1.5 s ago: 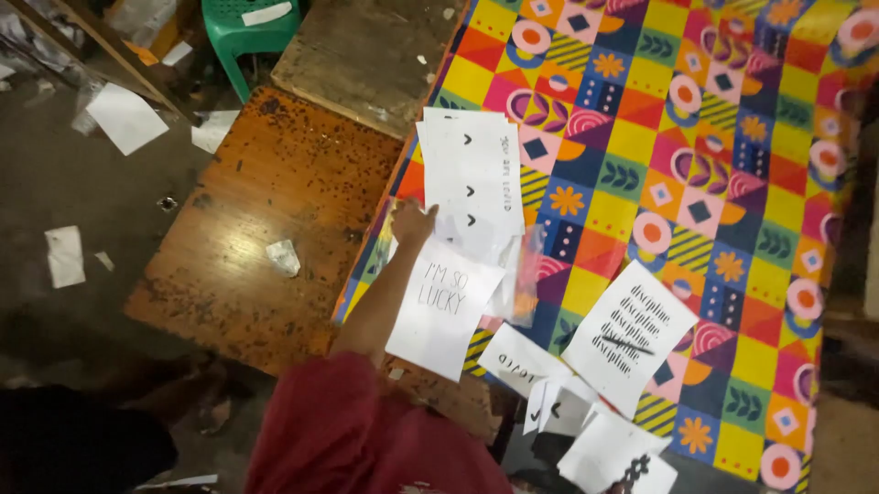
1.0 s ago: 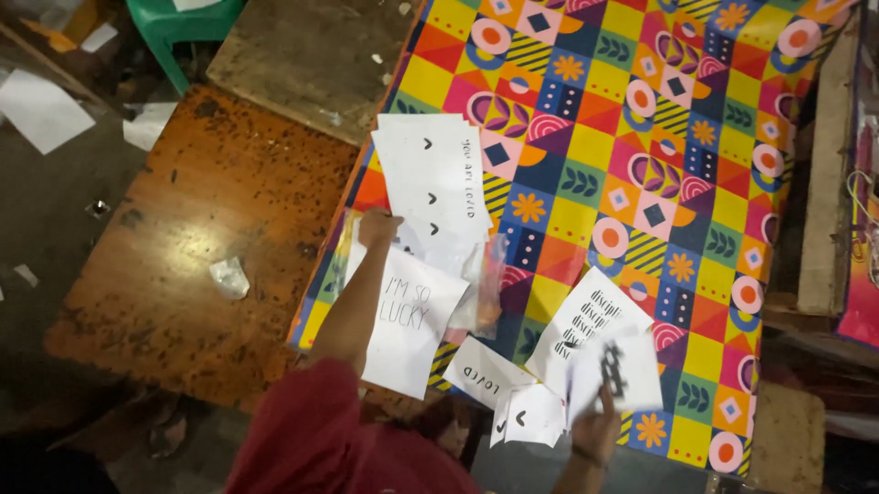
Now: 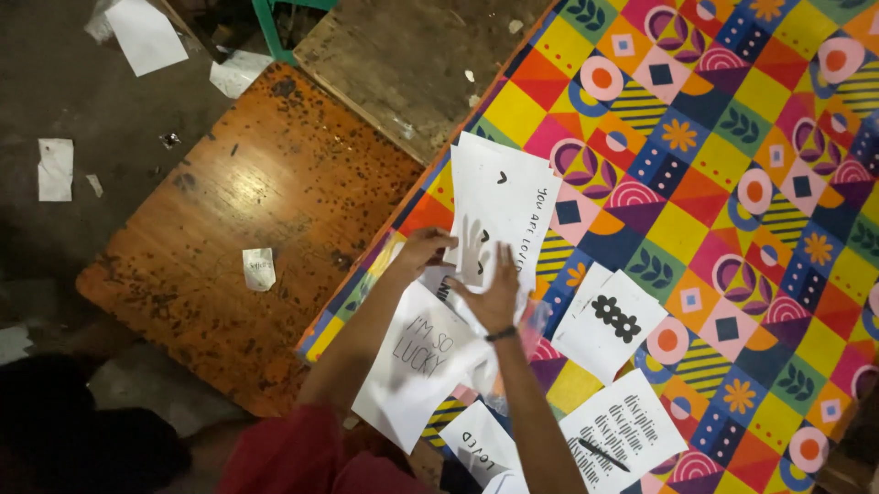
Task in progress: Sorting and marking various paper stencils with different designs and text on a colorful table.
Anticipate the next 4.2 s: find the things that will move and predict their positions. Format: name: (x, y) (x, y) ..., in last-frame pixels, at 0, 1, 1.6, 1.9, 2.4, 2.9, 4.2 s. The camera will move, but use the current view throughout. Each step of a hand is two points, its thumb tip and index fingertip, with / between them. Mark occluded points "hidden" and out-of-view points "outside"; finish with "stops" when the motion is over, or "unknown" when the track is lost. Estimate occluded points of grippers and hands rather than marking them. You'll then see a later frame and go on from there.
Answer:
paper stencil with two black flowers: (611, 324) (611, 324) (615, 327) (619, 331) outside outside outside
black pen: (603, 454) (603, 454) (603, 454) (603, 454) (603, 454) (591, 445) outside
"you are loved" stencil stack: (503, 206) (485, 234) stops
left hand: (459, 238)/(450, 238) (447, 227)/(439, 233) (468, 282)/(449, 255) (422, 293)/(411, 266) (510, 487)/(507, 442) outside/(500, 460) outside
right hand: (459, 275)/(506, 244) (482, 274)/(497, 262) (600, 322)/(666, 338) (615, 328)/(628, 338) outside/(520, 485) (599, 475)/(608, 456) outside

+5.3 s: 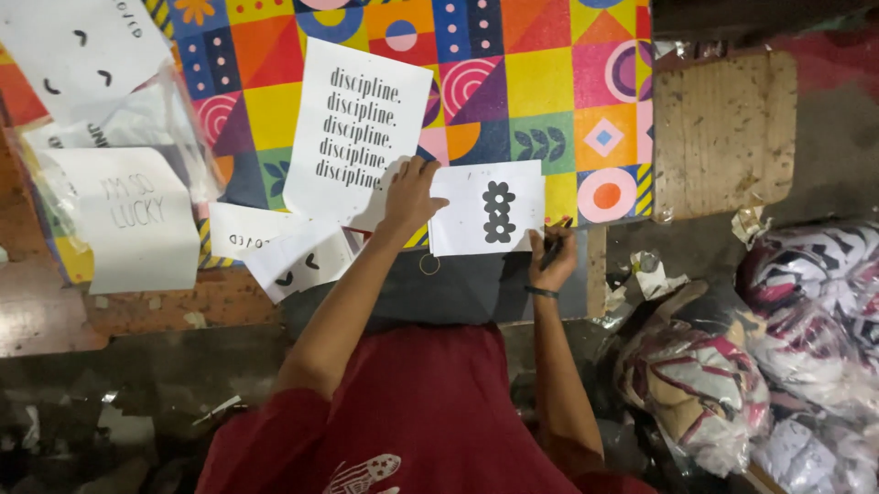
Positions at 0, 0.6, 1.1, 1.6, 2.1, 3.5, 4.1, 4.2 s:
paper stencil with two black flowers: (486, 209) (570, 223) (635, 237) (577, 218) (522, 250) (398, 186) (377, 168) (377, 168)
black pen: (555, 244) (629, 275) (685, 278) (623, 227) (588, 208) (557, 245) (526, 193) (521, 193)
left hand: (450, 205)/(440, 167) (433, 184)/(438, 167) (437, 183)/(438, 170) (450, 175)/(440, 166) (503, 214)/(504, 189) (363, 183)/(355, 174) (474, 170)/(470, 152) (478, 169)/(471, 146)
right hand: (531, 229)/(550, 230) (617, 247)/(638, 253) (663, 251)/(691, 249) (608, 214)/(620, 203) (562, 205)/(581, 190) (544, 216)/(543, 211) (505, 170)/(508, 176) (506, 166)/(507, 173)

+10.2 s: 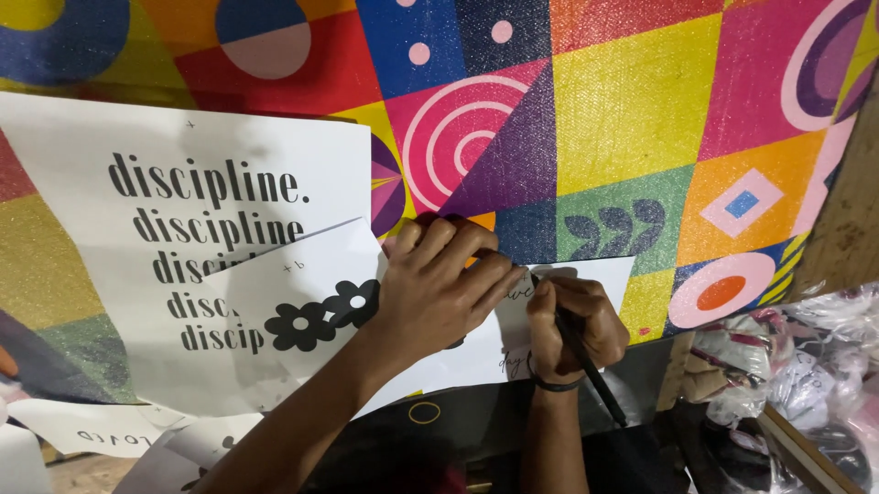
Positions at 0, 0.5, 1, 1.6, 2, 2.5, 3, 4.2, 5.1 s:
paper stencil with two black flowers: (308, 307) (308, 307) (308, 307) (308, 307) (308, 307) (308, 307) (308, 307) (308, 307) (337, 316)
black pen: (581, 354) (580, 354) (582, 354) (583, 353) (614, 360) (706, 405) (585, 441) (565, 479) (577, 476)
left hand: (523, 263)/(496, 271) (523, 261)/(499, 270) (528, 266)/(503, 268) (529, 267)/(506, 265) (527, 266)/(505, 269) (510, 326)/(523, 282) (498, 357)/(517, 282) (355, 424)/(272, 397) (312, 360)/(255, 342)
right hand: (545, 279)/(547, 307) (543, 270)/(544, 300) (545, 274)/(547, 305) (546, 273)/(547, 301) (579, 281)/(574, 310) (711, 348)/(718, 356) (598, 432)/(602, 422) (571, 446)/(587, 441) (574, 447)/(591, 443)

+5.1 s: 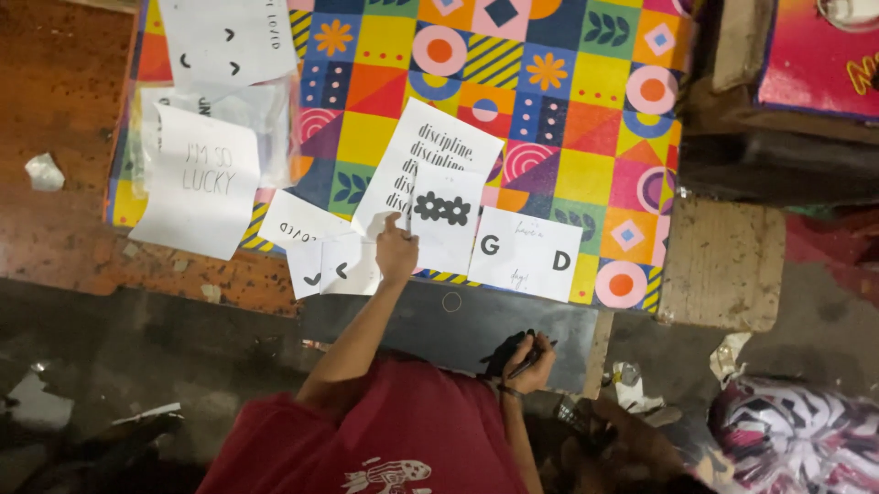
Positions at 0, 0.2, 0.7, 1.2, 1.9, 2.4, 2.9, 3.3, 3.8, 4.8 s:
paper stencil with two black flowers: (444, 218) (440, 211) (520, 303) (528, 289) (507, 290) (506, 291) (558, 235) (554, 248) (564, 247) (564, 247)
black pen: (529, 361) (540, 368) (583, 333) (580, 297) (547, 284) (553, 286) (598, 246) (595, 237) (603, 239) (594, 240)
left hand: (417, 240)/(400, 216) (423, 229)/(418, 217) (490, 304)/(492, 291) (513, 247)/(508, 243) (515, 247)/(498, 243) (516, 249)/(504, 244) (562, 198)/(553, 190) (554, 215)/(553, 208) (564, 216)/(559, 205) (570, 202)/(565, 204)
right hand: (532, 335)/(542, 335) (542, 342)/(548, 342) (552, 291)/(562, 294) (572, 266)/(585, 266) (534, 253)/(536, 259) (547, 254)/(543, 262) (589, 208)/(586, 218) (583, 209)/(581, 218) (588, 213)/(588, 222) (580, 211)/(580, 225)

